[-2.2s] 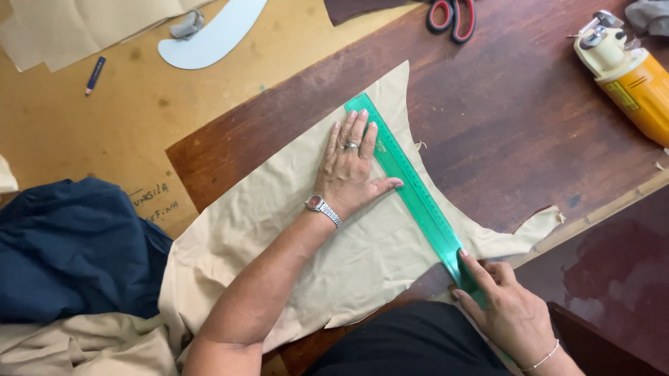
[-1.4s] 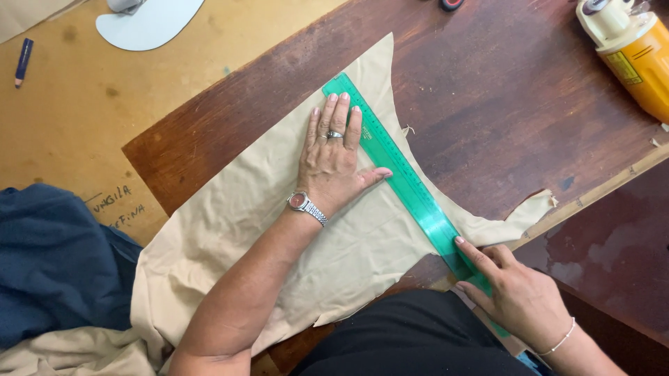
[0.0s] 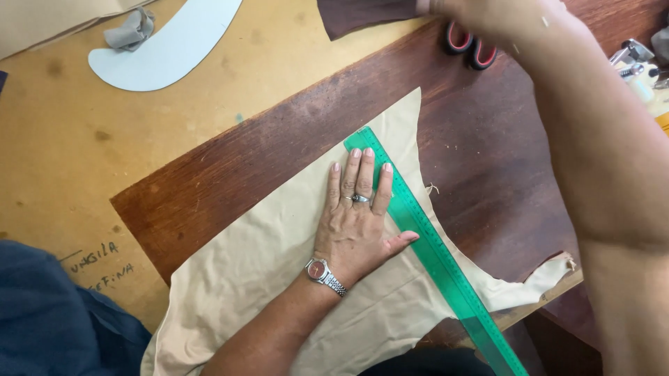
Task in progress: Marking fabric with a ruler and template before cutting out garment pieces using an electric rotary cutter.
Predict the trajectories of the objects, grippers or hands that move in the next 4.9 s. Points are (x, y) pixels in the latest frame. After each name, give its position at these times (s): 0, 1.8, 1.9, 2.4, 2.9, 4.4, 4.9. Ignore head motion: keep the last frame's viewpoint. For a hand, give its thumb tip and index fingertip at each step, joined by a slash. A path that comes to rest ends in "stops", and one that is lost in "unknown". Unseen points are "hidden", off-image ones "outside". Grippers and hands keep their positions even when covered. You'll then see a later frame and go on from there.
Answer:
orange tailor's chalk: hidden hidden hidden (529, 293) (487, 272) (454, 247) (444, 229)
left hand: (419, 237)/(389, 164) (424, 237)/(392, 161) (422, 237)/(392, 161) (427, 237)/(395, 167) (425, 238)/(395, 167) (432, 248)/(394, 165) (430, 248)/(394, 167)
right hand: (443, 103)/(449, 79) outside (488, 51)/(499, 57) (530, 303)/(527, 293) (487, 279)/(493, 271) (461, 253)/(459, 248) (448, 235)/(451, 230)

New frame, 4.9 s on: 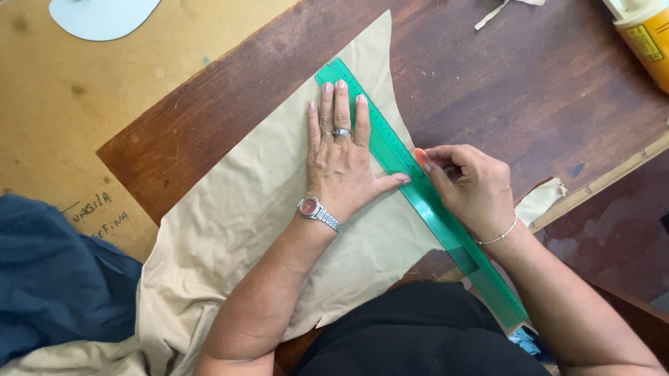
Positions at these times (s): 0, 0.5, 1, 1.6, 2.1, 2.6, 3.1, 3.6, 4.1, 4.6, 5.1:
green plastic ruler: (422, 194) (422, 194) (422, 194) (422, 194) (422, 194) (422, 194) (422, 194) (422, 194) (426, 204) (426, 200) outside
orange tailor's chalk: (419, 156) (407, 143) (403, 138) (401, 137) (392, 125) (355, 68) (352, 63) (443, 87) (464, 239) (497, 281) (447, 287)
right hand: (423, 161)/(426, 156) (410, 147)/(413, 143) (411, 144)/(410, 137) (410, 143)/(408, 137) (401, 132)/(399, 126) (367, 79)/(363, 71) (365, 78)/(361, 67) (444, 91)/(452, 91) (468, 245)/(470, 239) (498, 286)/(507, 279) (454, 292)/(455, 290)

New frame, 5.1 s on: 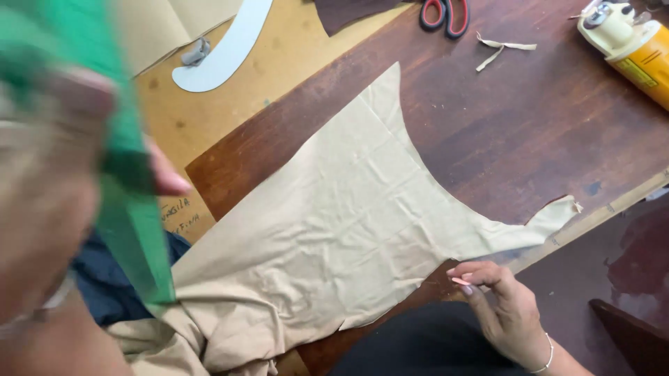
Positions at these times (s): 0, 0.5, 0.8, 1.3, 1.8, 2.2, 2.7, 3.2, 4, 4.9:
green plastic ruler: (110, 136) (236, 68) (173, 268) (217, 212) (250, 159) (250, 162) (250, 163) (249, 165) (248, 169) (251, 211)
orange tailor's chalk: (460, 281) (403, 160) (376, 104) (408, 194) (409, 201) (408, 199) (407, 198) (406, 198) (360, 105) (460, 175)
beige fabric: (319, 235) (315, 239) (330, 225) (331, 227) (328, 219) stops
left hand: (87, 66)/(158, 156) (308, 77)/outside (297, 220)/(296, 210) (308, 163)/(291, 157) (337, 113)/(324, 106) (339, 113)/(325, 106) (338, 112)/(324, 109) (337, 113)/(324, 107) (334, 111)/(324, 106) (336, 153)/(318, 144)
right hand: (467, 287)/(466, 283) (389, 180)/(387, 155) (374, 108)/(384, 103) (408, 195)/(413, 191) (410, 202)/(413, 199) (409, 200)/(411, 197) (406, 198)/(410, 195) (406, 198)/(410, 195) (363, 114)/(365, 101) (460, 179)/(467, 176)

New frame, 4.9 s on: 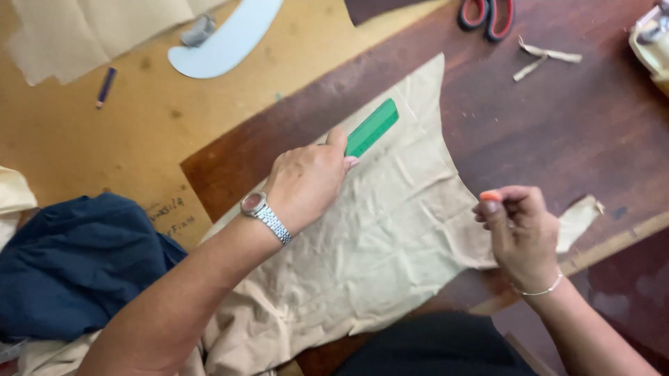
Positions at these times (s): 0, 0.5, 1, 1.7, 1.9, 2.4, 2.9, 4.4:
green plastic ruler: (256, 225) (300, 258) (307, 252) (309, 252) (309, 252) (308, 252) (301, 249) (428, 238)
orange tailor's chalk: (490, 196) (468, 261) (468, 258) (464, 257) (461, 252) (432, 189) (481, 186) (494, 323)
left hand: (353, 162)/(333, 149) (399, 202)/(384, 197) (407, 200)/(395, 194) (408, 197)/(395, 191) (408, 196)/(396, 189) (407, 195)/(396, 190) (408, 195)/(392, 187) (423, 193)/(388, 140)
right hand: (491, 202)/(497, 198) (468, 259)/(467, 256) (467, 257)/(469, 254) (463, 259)/(468, 257) (461, 257)/(466, 250) (438, 197)/(439, 189) (485, 193)/(493, 169) (498, 329)/(496, 326)

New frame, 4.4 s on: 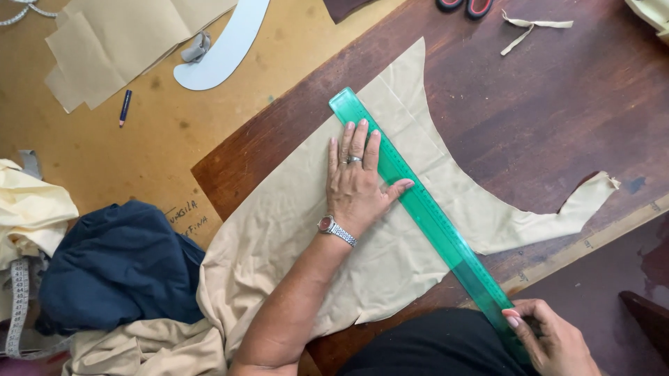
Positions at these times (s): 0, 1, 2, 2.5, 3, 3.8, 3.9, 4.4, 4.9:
green plastic ruler: (434, 228) (439, 215) (438, 222) (438, 222) (431, 210) (423, 32) (399, 2) (459, 16) (459, 16)
orange tailor's chalk: (509, 312) (457, 200) (423, 174) (345, 76) (518, 293) (497, 11) outside hidden hidden
yellow electric rotary cutter: (654, 15) (654, 15) (654, 15) (654, 15) (654, 15) (654, 15) (654, 15) (654, 15) outside
left hand: (414, 181)/(375, 132) (427, 195)/(378, 126) (423, 199)/(377, 128) (420, 197)/(373, 128) (421, 193)/(372, 127) (376, 263)/(319, 234) (375, 270)/(317, 244) stops
right hand: (512, 318)/(512, 316) (461, 208)/(459, 199) (430, 182)/(433, 178) (348, 74)/(359, 77) (514, 299)/(525, 294) (501, 12)/(512, 9) outside (585, 26)/outside (664, 55)/outside

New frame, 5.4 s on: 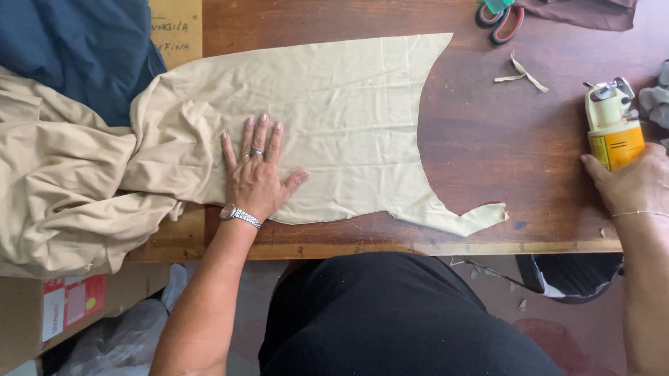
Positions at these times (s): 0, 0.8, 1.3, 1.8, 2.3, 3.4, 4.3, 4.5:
yellow electric rotary cutter: (617, 141) (558, 225) (532, 211) (510, 220) (521, 175) (458, 224) (439, 234) (439, 230)
left hand: (307, 171)/(278, 123) (308, 171)/(280, 122) (405, 204)/(412, 197) (394, 193)/(398, 202) (394, 204)/(400, 204) (366, 123)/(359, 119) (383, 154)/(384, 121) (384, 153)/(385, 122)
right hand: (585, 159)/(643, 160) (568, 266)/(532, 238) (526, 244)/(536, 232) (511, 252)/(511, 231) (532, 206)/(526, 177) (449, 250)/(457, 242) (419, 253)/(430, 255) (419, 249)/(433, 256)

